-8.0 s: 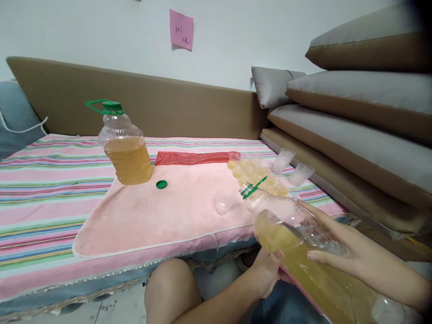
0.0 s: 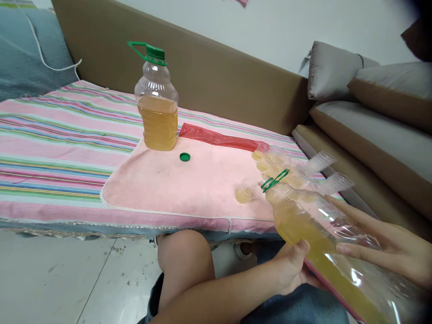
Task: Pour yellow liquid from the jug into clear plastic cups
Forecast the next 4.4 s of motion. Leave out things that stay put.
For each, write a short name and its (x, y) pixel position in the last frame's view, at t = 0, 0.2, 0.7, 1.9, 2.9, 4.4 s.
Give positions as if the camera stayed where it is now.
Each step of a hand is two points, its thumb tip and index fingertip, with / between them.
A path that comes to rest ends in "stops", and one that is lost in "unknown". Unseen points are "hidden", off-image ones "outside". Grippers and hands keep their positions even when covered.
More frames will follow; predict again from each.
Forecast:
open clear jug with green handle and pink label: (329, 248) (329, 248) (327, 238) (213, 129) (140, 138) (184, 125)
left hand: (300, 244)/(333, 242) (300, 245)/(333, 243) (301, 232)/(322, 230) (143, 181)/(150, 163) (129, 184)/(129, 173) (249, 187)/(233, 168)
right hand: (335, 238)/(328, 198) (336, 239)/(329, 198) (330, 227)/(326, 188) (220, 160)/(251, 110) (144, 157)/(172, 128) (257, 181)/(254, 179)

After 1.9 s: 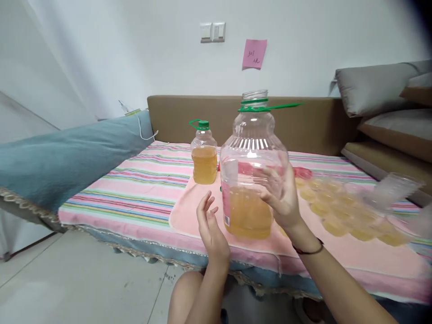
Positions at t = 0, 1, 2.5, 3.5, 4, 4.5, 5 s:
open clear jug with green handle and pink label: (253, 176) (202, 180) (207, 172) stops
clear plastic cup: (290, 221) (290, 221) (288, 213) (285, 171) stops
left hand: (208, 208)/(209, 195) (198, 210)/(195, 202) (296, 216)/(274, 196) (291, 173)/(278, 158) (295, 172)/(283, 157) (300, 203)/(287, 196) (290, 200)/(276, 192)
right hand: (260, 193)/(279, 152) (202, 190)/(218, 166) (304, 209)/(300, 207) (299, 220)/(291, 216) (299, 219)/(292, 214) (416, 204)/(409, 203) outside

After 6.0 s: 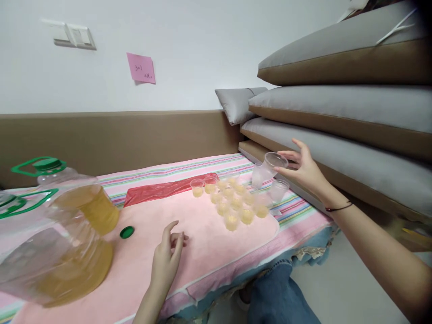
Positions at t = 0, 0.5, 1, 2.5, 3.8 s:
open clear jug with green handle and pink label: (57, 259) (57, 259) (57, 259) (49, 271) outside
clear plastic cup: (273, 167) (199, 240) (197, 247) stops
left hand: (182, 234)/(179, 225) (178, 250)/(180, 237) (162, 255)/(164, 242) outside/(2, 302) outside/(248, 280)
right hand: (273, 170)/(289, 141) (201, 247)/(208, 206) (195, 239)/(205, 202) (25, 305)/(88, 224) outside/(285, 256)

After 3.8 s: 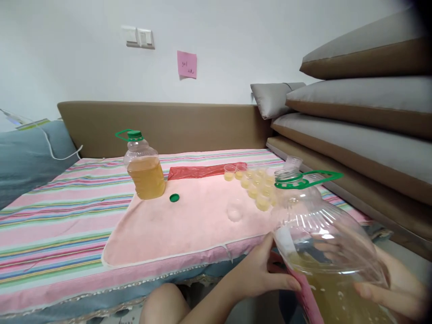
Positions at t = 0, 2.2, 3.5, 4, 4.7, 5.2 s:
open clear jug with green handle and pink label: (327, 261) (314, 258) (319, 254) stops
left hand: (309, 295)/(290, 231) (279, 249)/(303, 240) (278, 247)/(305, 243) (274, 246)/(304, 243) stops
right hand: (344, 274)/(325, 221) (306, 243)/(295, 204) (304, 240)/(290, 202) unknown

